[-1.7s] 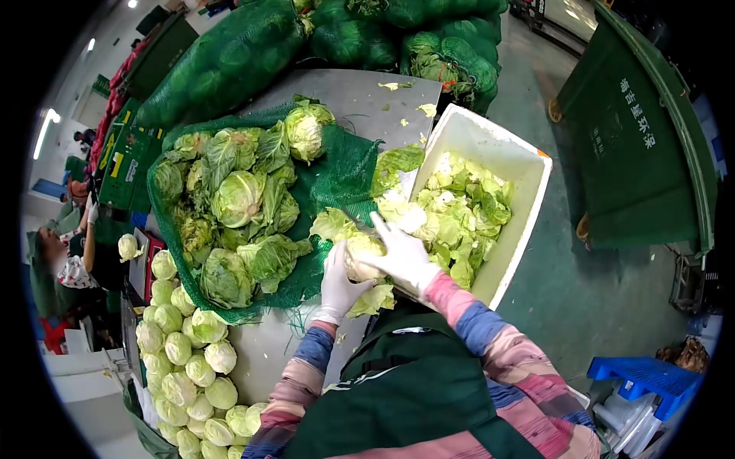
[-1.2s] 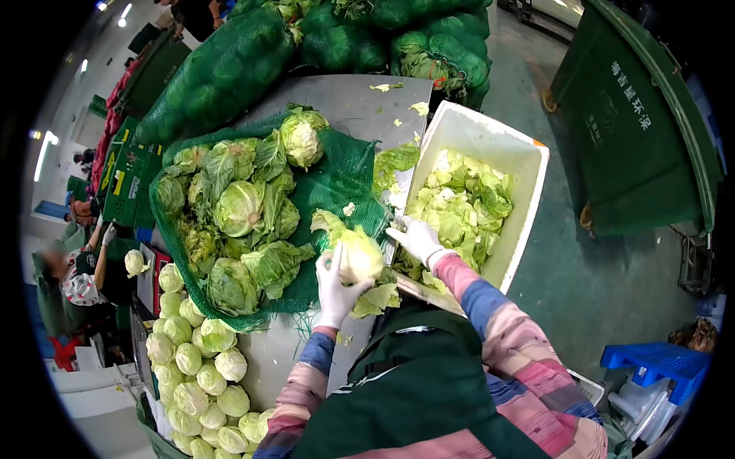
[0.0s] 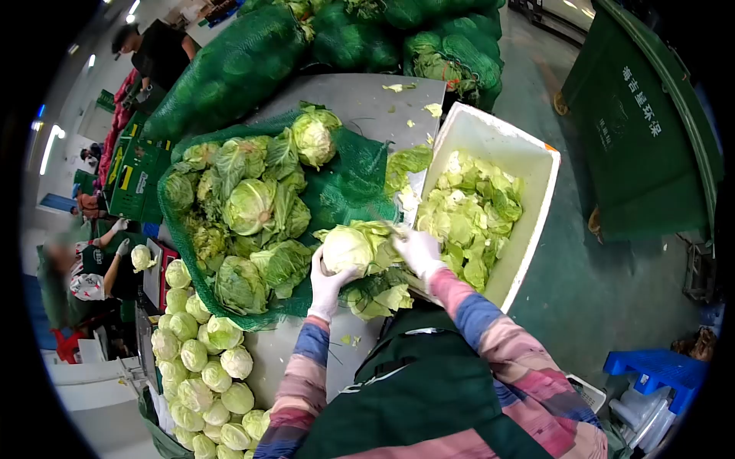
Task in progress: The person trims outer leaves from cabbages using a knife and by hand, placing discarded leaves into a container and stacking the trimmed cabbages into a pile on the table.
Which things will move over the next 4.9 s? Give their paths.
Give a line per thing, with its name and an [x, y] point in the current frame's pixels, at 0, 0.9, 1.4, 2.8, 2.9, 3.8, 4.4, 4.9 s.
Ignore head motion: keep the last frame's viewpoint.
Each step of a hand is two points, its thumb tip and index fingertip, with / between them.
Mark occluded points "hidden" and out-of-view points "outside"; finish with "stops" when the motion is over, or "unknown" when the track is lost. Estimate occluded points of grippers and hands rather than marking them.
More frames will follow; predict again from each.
pale green cabbage: [347, 251] [295, 255] [286, 274] [151, 397] [160, 397] [159, 385] stops
curved knife with wooden handle: [388, 226] [391, 218] [332, 247] [344, 290] [341, 294] [345, 279] [321, 265] [308, 255]
left hand: [353, 267]/[330, 244] [273, 273]/[312, 243] [312, 298]/[289, 259] [160, 391]/[145, 402] [167, 395]/[152, 403] [199, 288]/[196, 281] [195, 275]/[204, 275] [208, 279]/[215, 272]
right hand: [394, 237]/[398, 230] [396, 241]/[397, 217] [318, 260]/[324, 264] [349, 299]/[350, 296] [339, 304]/[341, 300] [349, 292]/[350, 287] [329, 282]/[333, 275] [309, 272]/[307, 259]

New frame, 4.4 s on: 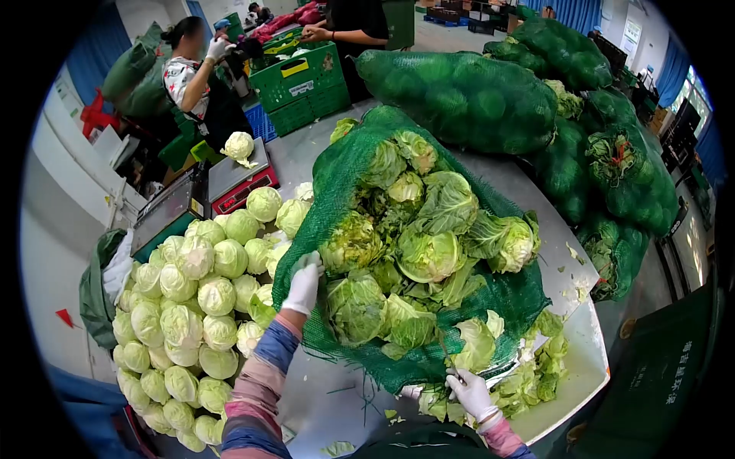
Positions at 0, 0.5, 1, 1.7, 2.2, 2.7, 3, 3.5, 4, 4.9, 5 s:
cabbage with blemished yellowish leaves: [350, 243] [350, 243] [350, 243] [462, 304] [515, 349] [539, 362] [541, 359] [540, 360] [516, 366] [521, 363] [520, 361]
curved knife with wooden handle: [449, 359] [457, 351] [391, 269] [502, 360] [506, 378] [538, 368] [534, 361] [538, 356] [547, 363] [515, 353] [518, 354]
left hand: [312, 251]/[316, 255] [314, 261]/[325, 259] [333, 263]/[340, 261] [417, 308]/[426, 266] [489, 366]/[498, 313] [522, 379]/[537, 324] [523, 377]/[534, 323] [524, 377]/[535, 328] [489, 385]/[507, 332] [502, 378]/[509, 326] [500, 377]/[506, 326]
right hand: [447, 380]/[448, 372] [449, 366]/[450, 351] [387, 276]/[386, 284] [493, 364]/[487, 365] [505, 387]/[500, 393] [533, 383]/[538, 380] [528, 379]/[532, 377] [534, 372]/[532, 369] [541, 368]/[547, 358] [513, 361]/[523, 348] [516, 359]/[527, 346]

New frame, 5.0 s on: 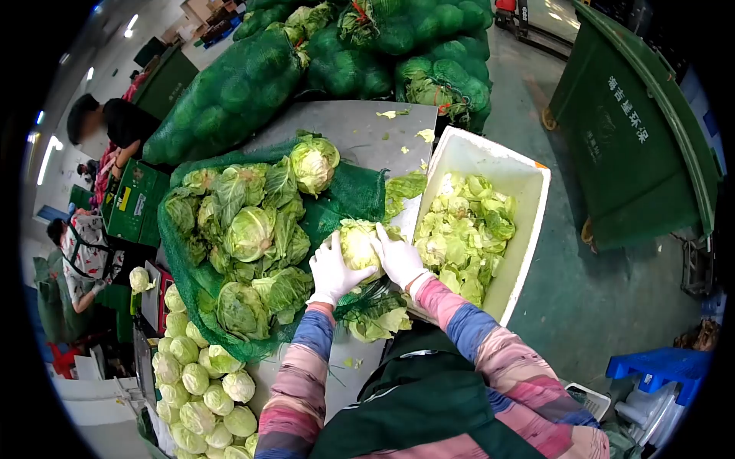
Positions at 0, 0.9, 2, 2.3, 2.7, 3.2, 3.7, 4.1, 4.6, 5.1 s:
cabbage with blemished yellowish leaves: [359, 247] [357, 268] [352, 258] [356, 263] [348, 259] [361, 255] [361, 255] [375, 261] [384, 260] [368, 265]
curved knife with wooden handle: [374, 239] [387, 228] [351, 244] [356, 229] [379, 229] [403, 229] [424, 230] [409, 240] [415, 236] [373, 267]
left hand: [373, 270]/[333, 230] [355, 298]/[325, 257] [369, 270]/[329, 252] [368, 279]/[328, 255] [358, 274]/[319, 258] [359, 272]/[338, 239] [374, 270]/[347, 247] [384, 282]/[365, 245] [396, 276]/[365, 245] [382, 281]/[345, 258]
right hand: [373, 245]/[381, 225] [382, 232]/[393, 236] [357, 248]/[366, 231] [357, 235]/[373, 228] [360, 255]/[370, 221] [363, 247]/[373, 228] [421, 239]/[427, 233] [402, 252]/[414, 241] [406, 242]/[424, 230] [381, 277]/[396, 248]

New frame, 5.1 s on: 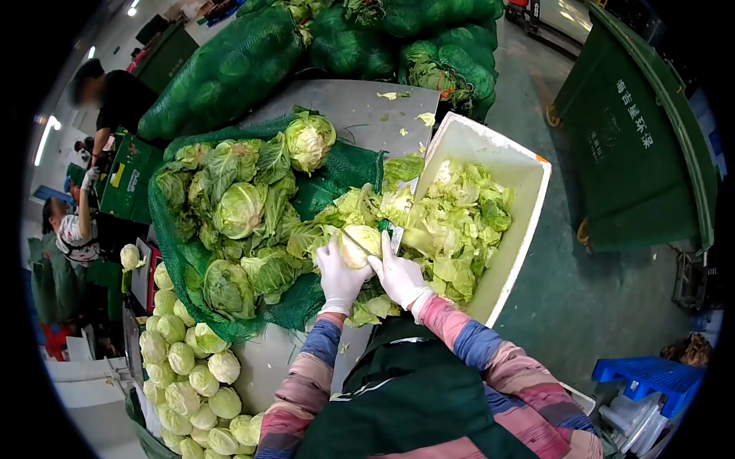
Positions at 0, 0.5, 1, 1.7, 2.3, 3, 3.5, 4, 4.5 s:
cabbage with blemished yellowish leaves: [358, 247] [351, 253] [350, 252] [372, 251] [347, 268] [340, 268] [355, 260] [367, 237] [366, 232]
curved knife with wooden handle: [363, 249] [379, 238] [396, 223] [391, 215] [378, 260] [381, 252] [383, 253] [385, 227] [363, 223]
left hand: [372, 264]/[335, 238] [360, 271]/[324, 245] [358, 262]/[329, 243] [381, 269]/[350, 239] [351, 293]/[326, 266] [345, 277]/[326, 250] [327, 254]/[355, 249] [382, 258]/[349, 218] [386, 251]/[351, 221]
right hand: [372, 260]/[388, 231] [372, 246]/[388, 229] [398, 235]/[416, 215] [388, 217]/[402, 208] [376, 268]/[383, 261] [380, 262]/[383, 250] [368, 269]/[376, 244] [381, 235]/[389, 223] [374, 234]/[382, 213]

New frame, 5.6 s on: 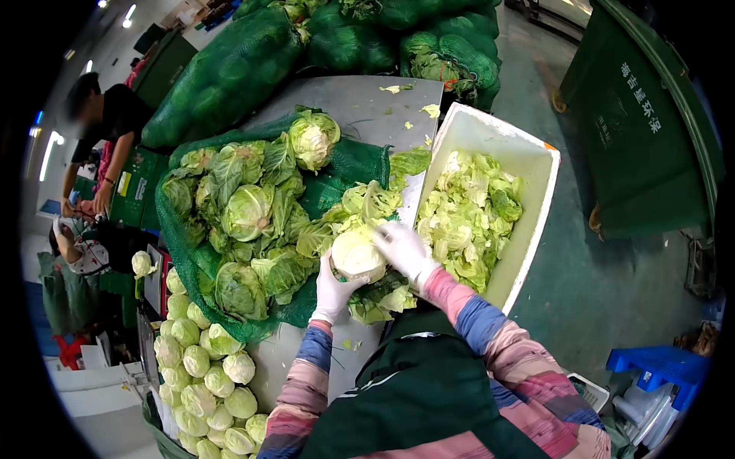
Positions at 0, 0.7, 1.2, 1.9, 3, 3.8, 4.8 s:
cabbage with blemished yellowish leaves: [357, 256] [313, 262] [325, 264] [323, 261] [316, 233] [335, 244] [328, 256]
curved knife with wooden handle: [371, 228] [397, 212] [337, 267] [402, 222] [349, 201] [392, 161] [409, 188]
left hand: [368, 278]/[336, 250] [285, 275]/[306, 250] [293, 279]/[316, 250] [289, 277]/[313, 245] [299, 245]/[318, 226] [307, 265]/[335, 231] [319, 265]/[326, 231]
right hand: [373, 240]/[378, 226] [393, 227]/[393, 211] [371, 265]/[353, 228] [403, 232]/[405, 212] [351, 233]/[354, 227] [398, 169]/[394, 178] [399, 206]/[412, 187]

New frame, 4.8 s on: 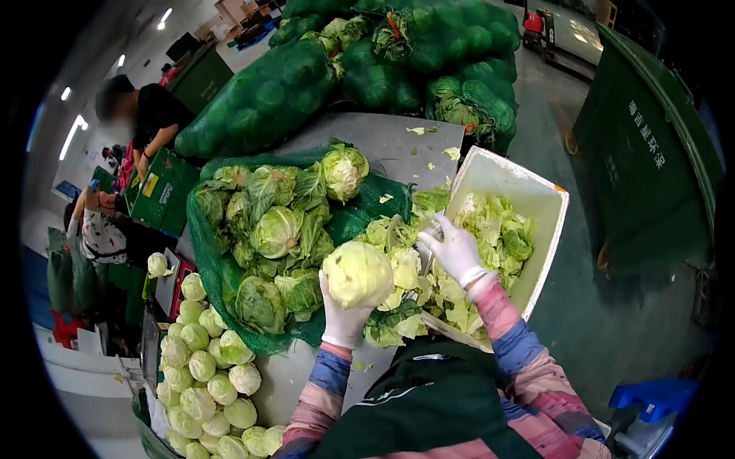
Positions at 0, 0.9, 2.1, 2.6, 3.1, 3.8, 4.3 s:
cabbage with blemished yellowish leaves: [357, 275] [359, 268] [365, 269] [360, 269] [349, 269] [314, 278] [299, 314]
curved knife with wooden handle: [432, 223] [414, 233] [413, 233] [359, 266] [457, 219] [431, 227] [344, 263]
left hand: [350, 281]/[355, 254] [333, 270]/[357, 255] [363, 274]/[354, 253] [386, 283]/[349, 252] [374, 288]/[322, 254] [287, 286]/[310, 263] [269, 326]/[294, 298]
right hand: [422, 237]/[434, 221] [408, 247]/[414, 231] [402, 253]/[409, 238] [376, 280]/[380, 243] [449, 221]/[458, 215] [429, 244]/[438, 236] [339, 294]/[341, 285]

